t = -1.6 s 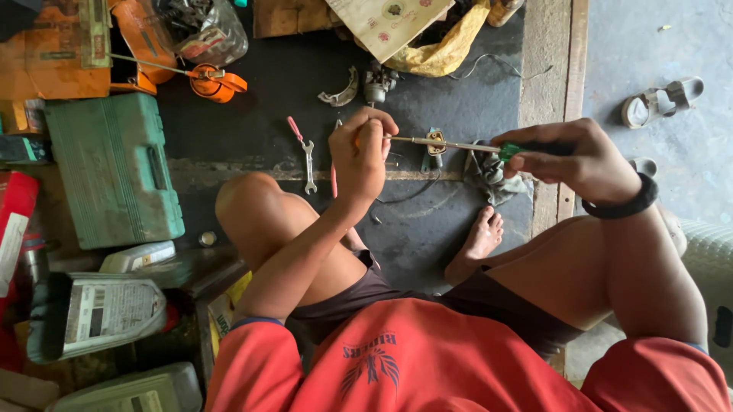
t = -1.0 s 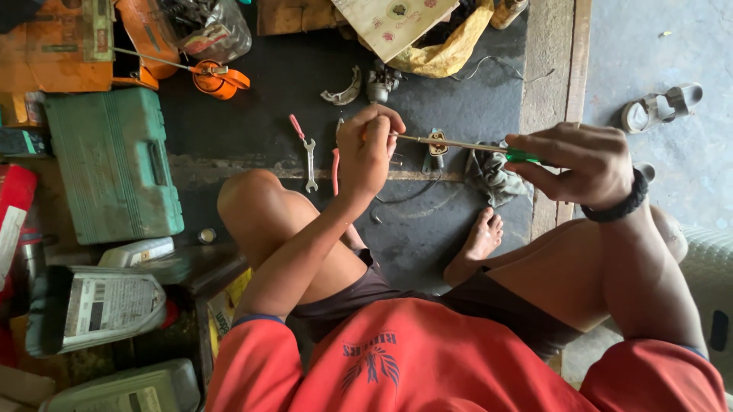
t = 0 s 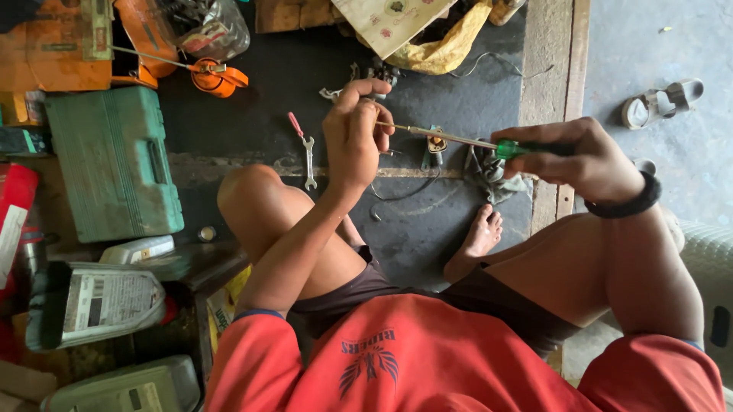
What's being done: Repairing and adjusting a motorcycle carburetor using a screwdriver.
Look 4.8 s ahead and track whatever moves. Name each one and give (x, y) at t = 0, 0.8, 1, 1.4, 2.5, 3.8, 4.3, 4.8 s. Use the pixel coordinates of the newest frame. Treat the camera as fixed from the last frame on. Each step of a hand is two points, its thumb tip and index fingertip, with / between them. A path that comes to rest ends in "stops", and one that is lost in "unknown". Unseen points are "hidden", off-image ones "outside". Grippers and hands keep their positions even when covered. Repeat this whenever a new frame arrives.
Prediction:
green-handled screwdriver: (493, 145) (485, 140) (488, 138) (491, 140) (483, 141) (491, 130) stops
left hand: (366, 103)/(386, 90) (352, 92)/(362, 83) (360, 97)/(370, 89) (362, 99)/(374, 95) (356, 96)/(366, 91) stops
right hand: (516, 162)/(496, 138) (525, 146)/(492, 132) (524, 145)/(497, 134) (519, 152)/(500, 130) (524, 130)/(501, 134) (531, 129)/(541, 118) (543, 114)/(533, 118) (535, 121)/(527, 121)

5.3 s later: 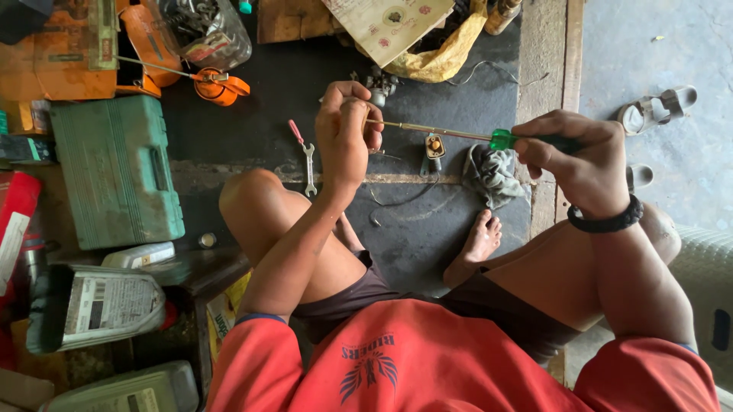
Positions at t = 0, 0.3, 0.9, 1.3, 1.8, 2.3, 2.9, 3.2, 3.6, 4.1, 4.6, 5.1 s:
left hand: (358, 102)/(367, 97) (357, 102)/(367, 97) (356, 102)/(365, 97) (355, 101)/(364, 96) (353, 101)/(363, 96) (352, 100)/(363, 97) (357, 103)/(372, 111) stops
right hand: (527, 142)/(521, 131) (535, 126)/(517, 127) (519, 147)/(524, 132) (535, 128)/(533, 119) (550, 120)/(536, 119) (516, 148)/(525, 122) (531, 136)/(531, 124) (532, 131)/(520, 132) (524, 133)/(518, 129) (528, 137)/(522, 124) (515, 146)/(530, 131) (531, 130)/(530, 122)

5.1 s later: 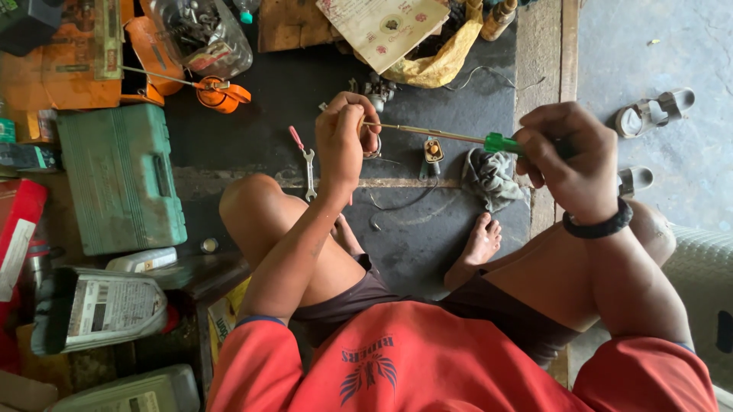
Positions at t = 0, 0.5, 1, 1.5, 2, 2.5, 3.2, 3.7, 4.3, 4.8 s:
green-handled screwdriver: (484, 141) (483, 141) (487, 140) (484, 140) (483, 140) (485, 143) (483, 143) (518, 117) (495, 126) (522, 108)
orange carburetor float bowl: (361, 128) (360, 129) (361, 128) (359, 127) (358, 128) (359, 130) (363, 138) (362, 135) (410, 161) (386, 136)
long thin brass jet: (383, 126) (382, 125) (383, 126) (380, 125) (380, 125) (382, 127) (384, 130) (377, 116) (431, 151) (440, 115)
left hand: (356, 107)/(370, 115) (355, 108)/(370, 115) (357, 108)/(372, 116) (353, 107)/(370, 115) (353, 107)/(368, 114) (354, 107)/(369, 115) (374, 108)/(371, 110) (366, 108)/(360, 112) (420, 134)/(415, 137) (376, 106)/(396, 103)
right hand: (528, 133)/(527, 125) (534, 130)/(525, 129) (519, 144)/(521, 129) (514, 154)/(521, 134) (530, 133)/(519, 124) (514, 147)/(518, 132) (508, 155)/(519, 133) (546, 123)/(536, 121) (441, 160)/(471, 155) (465, 135)/(490, 131)

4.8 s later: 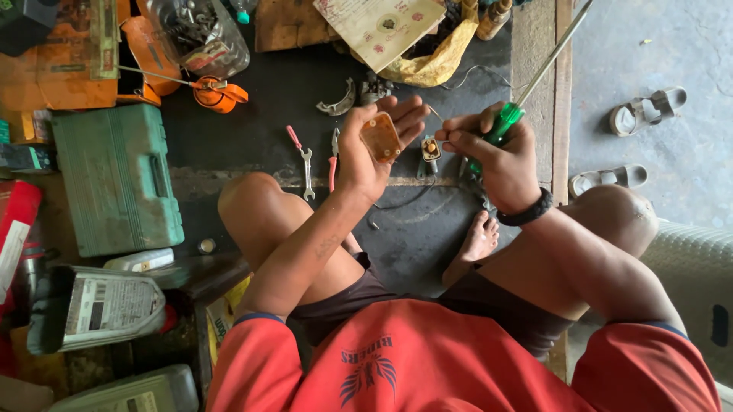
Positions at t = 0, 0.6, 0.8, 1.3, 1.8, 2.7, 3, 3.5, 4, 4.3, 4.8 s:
green-handled screwdriver: (515, 108) (499, 113) (454, 134) (463, 138) (459, 147) (457, 150) (458, 151) (449, 155) (454, 156) (447, 161) (443, 165)
orange carburetor float bowl: (381, 136) (386, 142) (368, 129) (356, 116) (354, 120) (357, 122) (358, 118) (352, 117) stops
long thin brass jet: (435, 114) hidden hidden hidden hidden hidden (547, 129) hidden hidden hidden hidden
short brass jet screw: (387, 152) (394, 156) (389, 152) (377, 143) (365, 133) (371, 137) (371, 135) (367, 134) stops
left hand: (372, 106)/(391, 103) (374, 111)/(400, 100) (351, 92)/(368, 101) (332, 79)/(350, 86) (302, 83)/(360, 95) (324, 82)/(367, 98) (337, 82)/(365, 95) (323, 82)/(358, 95) (332, 79)/(366, 89) (329, 81)/(364, 89) (331, 91)/(364, 95)
right hand: (460, 134)/(484, 130) (452, 143)/(471, 137) (458, 159)/(465, 132) (470, 153)/(483, 129) (469, 161)/(480, 138) (467, 165)/(477, 143) (466, 166)/(469, 150) (460, 172)/(463, 147) (495, 158)/(464, 147) (476, 163)/(449, 161) (466, 174)/(442, 161)

